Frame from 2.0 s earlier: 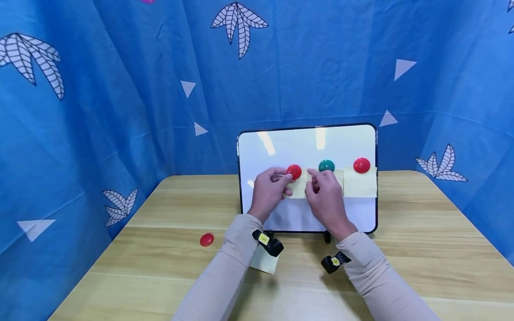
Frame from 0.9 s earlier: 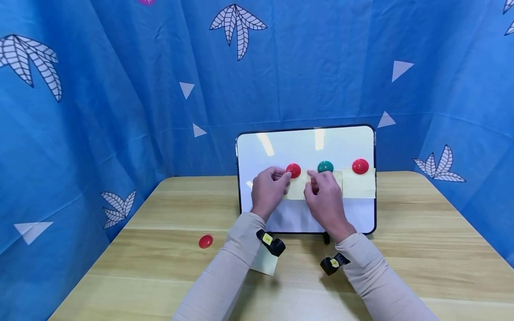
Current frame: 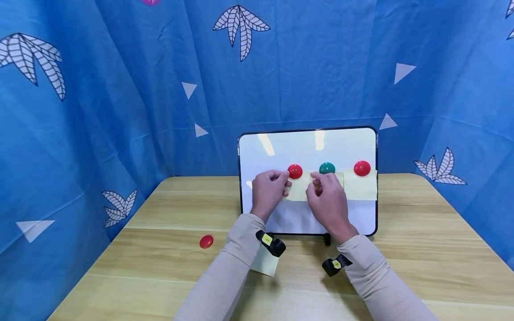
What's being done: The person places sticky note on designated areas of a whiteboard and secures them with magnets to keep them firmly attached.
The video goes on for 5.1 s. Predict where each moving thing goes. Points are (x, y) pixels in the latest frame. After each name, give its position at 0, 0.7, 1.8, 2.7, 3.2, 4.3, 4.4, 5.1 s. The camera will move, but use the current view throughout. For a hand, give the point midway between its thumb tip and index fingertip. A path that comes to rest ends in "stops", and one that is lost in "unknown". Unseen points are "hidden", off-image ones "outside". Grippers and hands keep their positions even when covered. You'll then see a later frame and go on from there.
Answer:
left hand: (287, 174) (282, 186) (266, 215) (249, 221) (231, 220) (209, 223) (209, 225) (210, 230)
right hand: (307, 181) (307, 184) (292, 211) (276, 236) (272, 247) (271, 257) stops

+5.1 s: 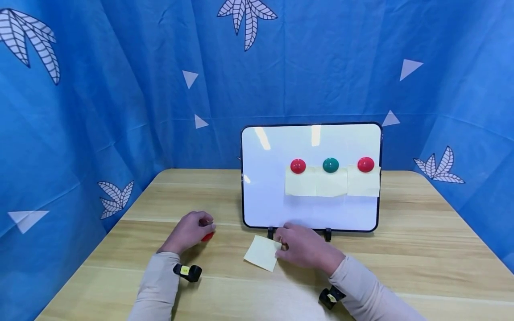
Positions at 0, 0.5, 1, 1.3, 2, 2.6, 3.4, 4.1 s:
pale yellow sticky note: (263, 253) (262, 253) (262, 254) (262, 253) (264, 257) (266, 262) (272, 258) (275, 257)
right hand: (273, 250) (273, 253) (275, 253) (275, 253) (273, 252) (276, 252) (276, 243) (276, 240)

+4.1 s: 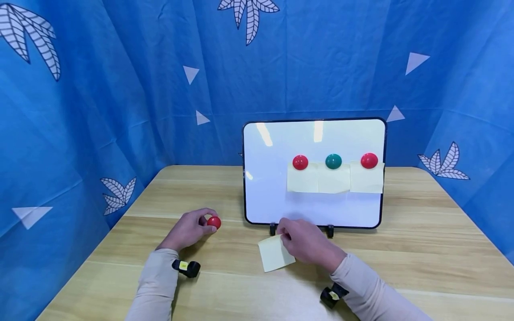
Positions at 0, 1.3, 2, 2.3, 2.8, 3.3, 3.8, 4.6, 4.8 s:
pale yellow sticky note: (276, 253) (272, 233) (273, 225) (273, 225) (274, 222) (273, 213) (272, 207) (272, 192) (272, 190)
left hand: (212, 224) (216, 218) (218, 216) (219, 215) (218, 214) (219, 216) stops
right hand: (277, 236) (276, 224) (277, 220) (277, 219) (277, 216) (279, 206) (276, 199) (277, 186) (277, 183)

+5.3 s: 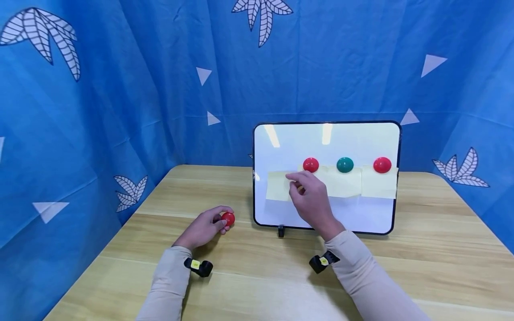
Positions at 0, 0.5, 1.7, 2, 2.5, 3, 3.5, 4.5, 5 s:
red round magnet: (228, 218) (229, 219) (230, 216) (233, 215) (236, 211) (235, 205) (233, 202) (252, 194) (256, 191)
left hand: (226, 218) (227, 219) (228, 214) (230, 213) (233, 208) (232, 203) (230, 198) (249, 192) (254, 187)

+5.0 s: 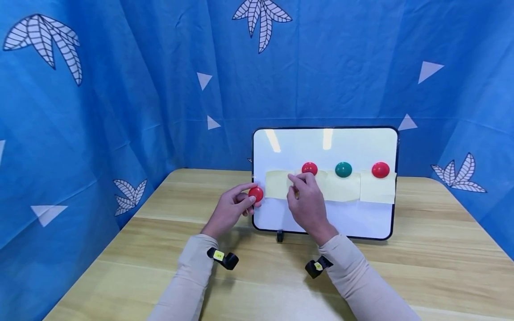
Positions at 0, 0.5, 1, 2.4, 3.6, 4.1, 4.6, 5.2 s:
red round magnet: (255, 194) (260, 193) (264, 188) (277, 178) (279, 174) (277, 172) stops
left hand: (253, 191) (258, 190) (262, 185) (274, 173) (276, 171) stops

